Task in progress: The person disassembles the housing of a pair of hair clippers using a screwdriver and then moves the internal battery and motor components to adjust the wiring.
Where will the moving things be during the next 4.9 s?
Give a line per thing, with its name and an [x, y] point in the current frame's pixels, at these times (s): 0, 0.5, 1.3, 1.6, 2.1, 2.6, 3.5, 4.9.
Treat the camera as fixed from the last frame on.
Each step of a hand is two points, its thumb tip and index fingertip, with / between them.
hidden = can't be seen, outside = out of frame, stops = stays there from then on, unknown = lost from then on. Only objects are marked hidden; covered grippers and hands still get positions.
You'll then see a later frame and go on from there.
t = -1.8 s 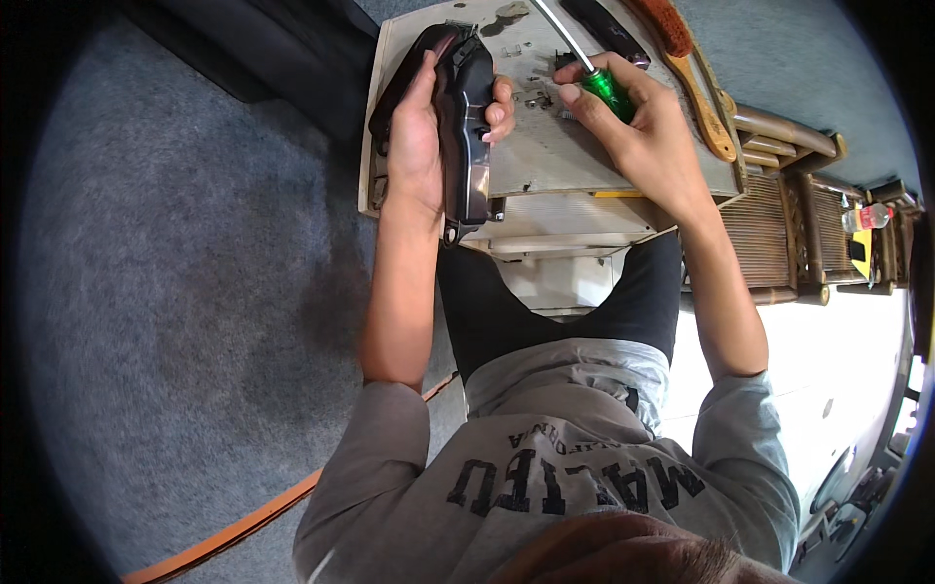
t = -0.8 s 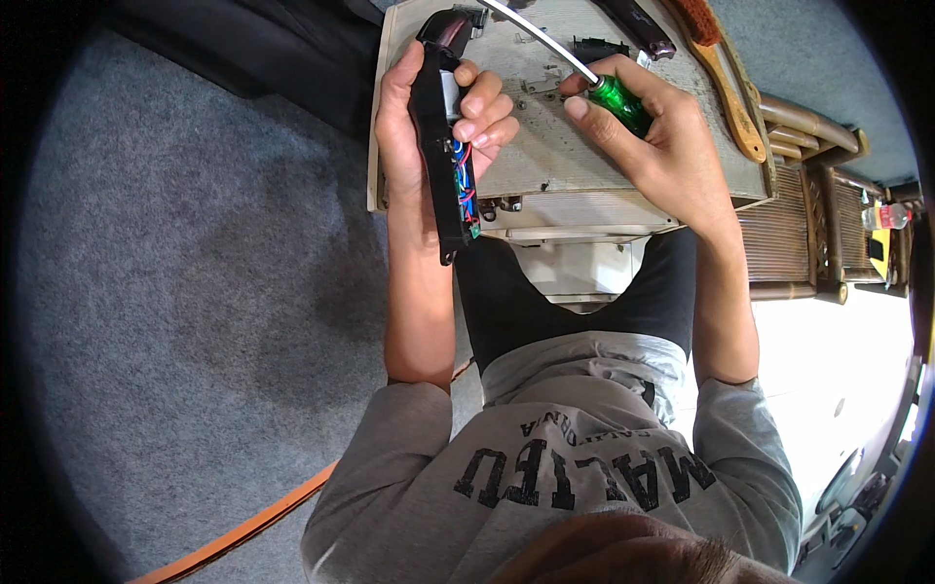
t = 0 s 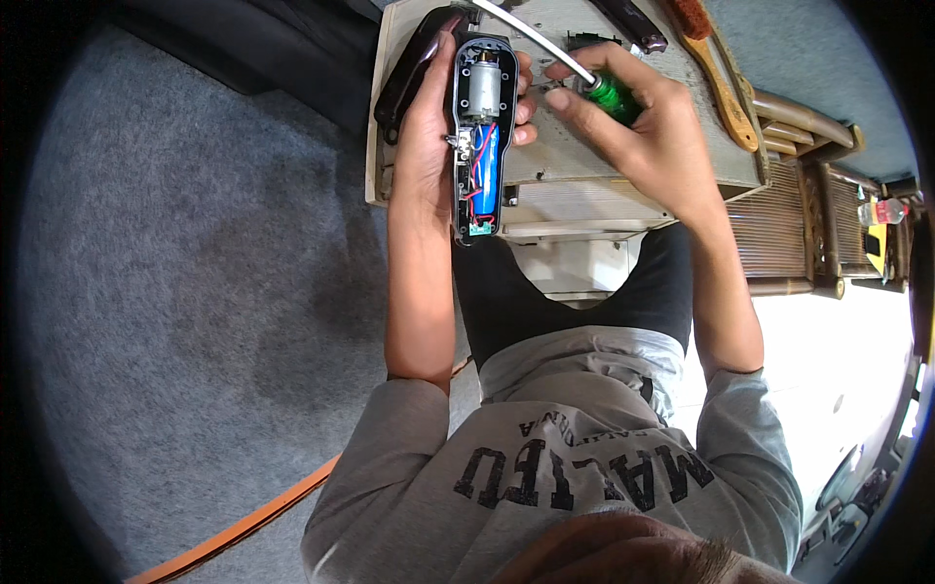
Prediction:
green-handled screwdriver: [590, 80] [517, 112] [507, 116] [512, 116] [521, 132] [518, 110] [515, 152] [515, 160]
left hand: [429, 39]/[510, 49] [437, 40]/[491, 47] [443, 47]/[494, 40] [437, 52]/[496, 53] [438, 49]/[494, 55] [424, 48]/[483, 50] [427, 54]/[487, 53] [436, 58]/[493, 57]
right hand: [559, 102]/[563, 77] [527, 125]/[515, 70] [520, 125]/[521, 73] [518, 136]/[518, 81] [531, 146]/[529, 100] [516, 128]/[496, 61] [511, 162]/[515, 81] [515, 157]/[528, 90]

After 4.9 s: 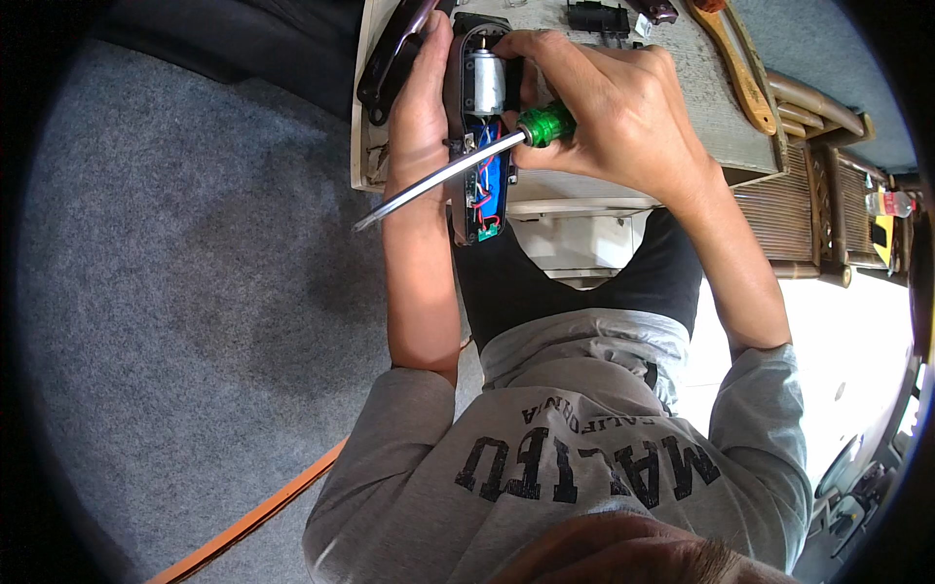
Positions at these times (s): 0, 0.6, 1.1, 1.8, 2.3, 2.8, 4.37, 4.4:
right hand: [513, 134]/[526, 60] [524, 124]/[507, 52] [521, 125]/[493, 63] [520, 117]/[490, 75] [512, 127]/[496, 80] [526, 116]/[501, 72] [523, 139]/[519, 76] [523, 140]/[512, 75]

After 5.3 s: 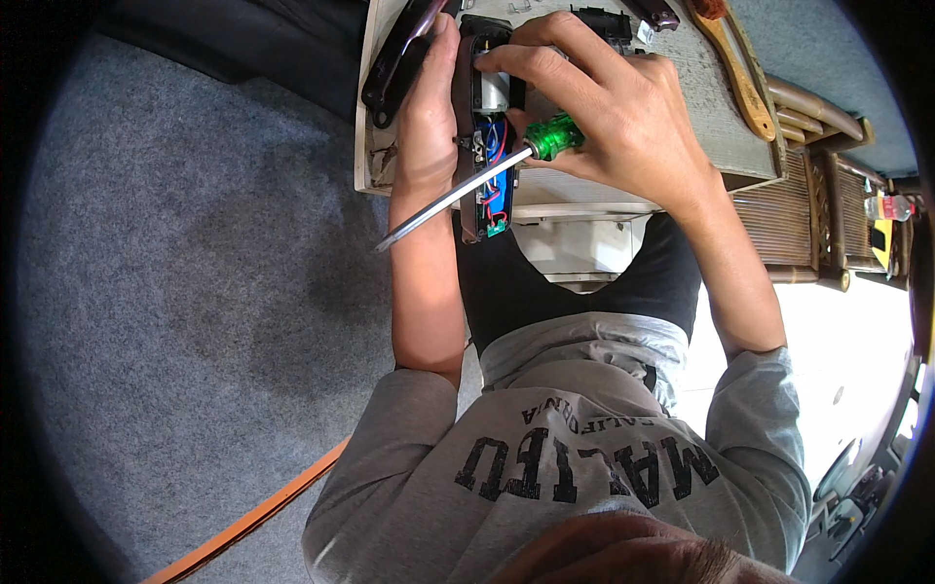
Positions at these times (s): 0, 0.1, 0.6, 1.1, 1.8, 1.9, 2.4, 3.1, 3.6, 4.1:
right hand: [525, 135]/[508, 69] [526, 136]/[508, 69] [527, 133]/[509, 71] [523, 129]/[503, 69] [524, 125]/[508, 70] [524, 126]/[508, 69] [527, 142]/[524, 82] [527, 121]/[539, 94] [527, 141]/[532, 91] [531, 118]/[528, 87]

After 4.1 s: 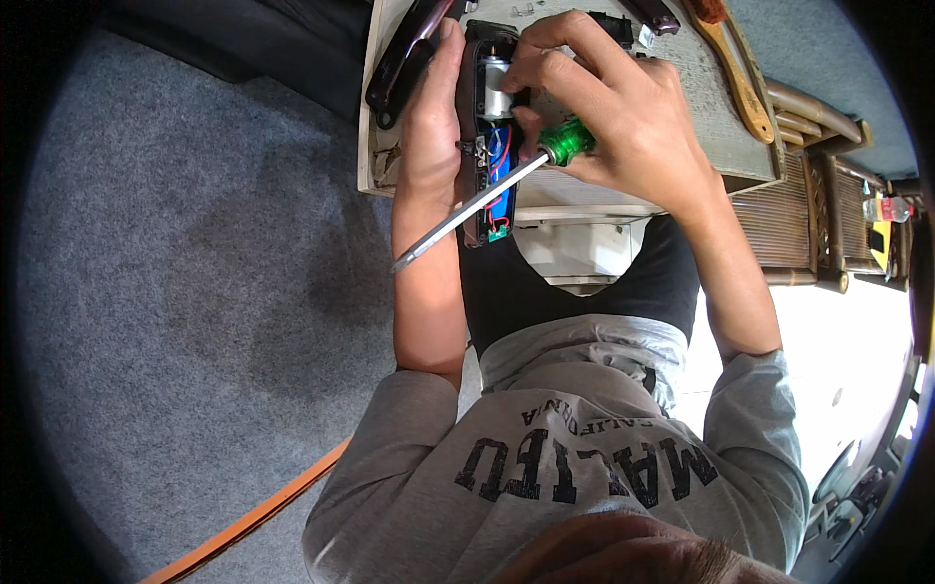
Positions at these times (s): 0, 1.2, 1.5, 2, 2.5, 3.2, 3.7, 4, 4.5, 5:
left hand: [441, 28]/[512, 40] [439, 30]/[506, 25] stops
right hand: [534, 120]/[531, 89] [528, 121]/[512, 80] [530, 119]/[513, 80] [530, 122]/[510, 81] stops

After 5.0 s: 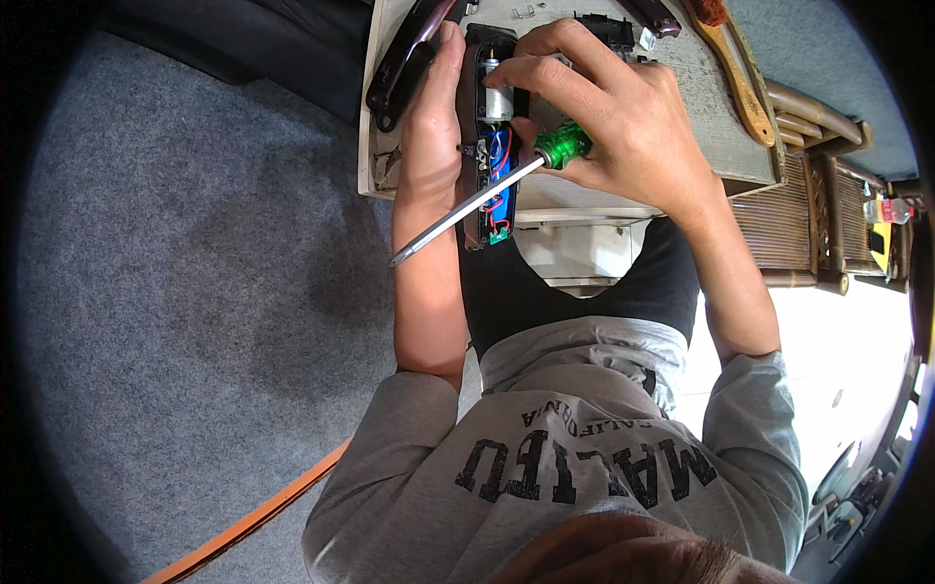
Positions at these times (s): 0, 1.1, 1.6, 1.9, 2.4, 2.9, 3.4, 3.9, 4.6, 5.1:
black hair clipper with exposed motor and blue battery: [492, 133] [486, 132] [469, 112] [487, 88] [542, 57] [499, 54] [498, 59] [509, 61] stops
green-handled screwdriver: [533, 162] [546, 132] [600, 64] [568, 100] [608, 48] [594, 56] [628, 48] [600, 74] [587, 83] [595, 69]
left hand: [441, 37]/[503, 25] [402, 29]/[508, 47] [374, 23]/[488, 20] [372, 13]/outside [477, 15]/[554, 30] [424, 34]/[505, 27] [426, 26]/[504, 28] [457, 15]/[517, 28] [462, 28]/[519, 34] [447, 30]/[522, 23]
right hand: [535, 123]/[507, 85] [537, 109]/[522, 60] [543, 87]/[548, 69] [521, 149]/[545, 153] [557, 79]/[585, 138] [549, 98]/[558, 134] [568, 92]/[569, 90] [555, 130]/[554, 108] [553, 136]/[549, 110] [562, 128]/[556, 103]

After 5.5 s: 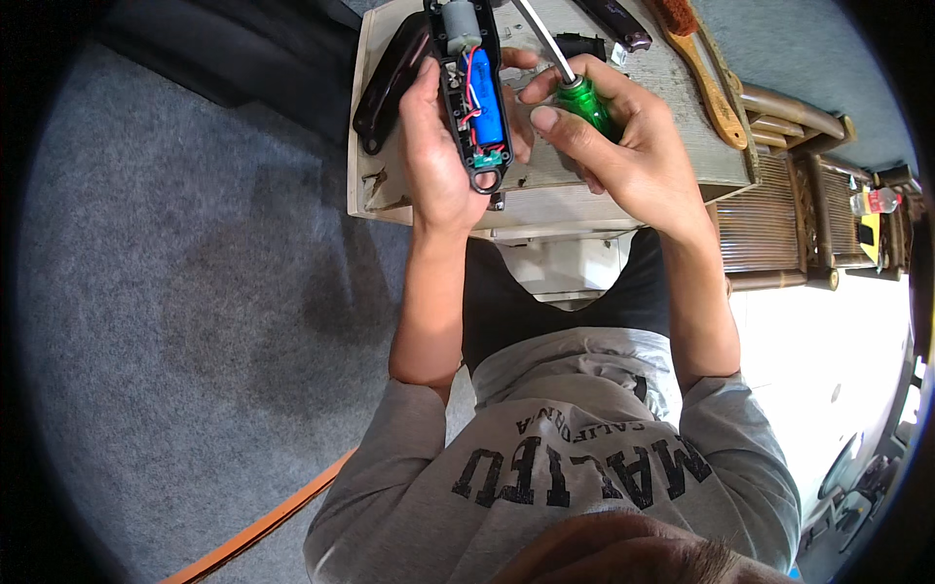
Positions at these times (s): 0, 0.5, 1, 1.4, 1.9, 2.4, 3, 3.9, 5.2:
black hair clipper with exposed motor and blue battery: [472, 89] [452, 91] [456, 89] [470, 90] [483, 97] [463, 85] [442, 88] [447, 88] [416, 115]
green-handled screwdriver: [567, 74] [566, 76] [565, 77] [563, 79] [553, 90] [569, 75] [639, 33] outside outside
left hand: [408, 67]/[502, 54] [473, 131]/[481, 57] [493, 136]/[473, 49] [511, 132]/[472, 45] [507, 137]/[496, 58] [490, 100]/[471, 49] [400, 61]/[460, 60] [408, 62]/[454, 53] [354, 80]/[456, 96]
right hand: [543, 129]/[530, 106] [545, 128]/[533, 112] [543, 130]/[532, 111] [541, 131]/[523, 104] [539, 139]/[516, 99] [542, 122]/[523, 89] [576, 53]/[590, 65] outside [541, 14]/[548, 1]

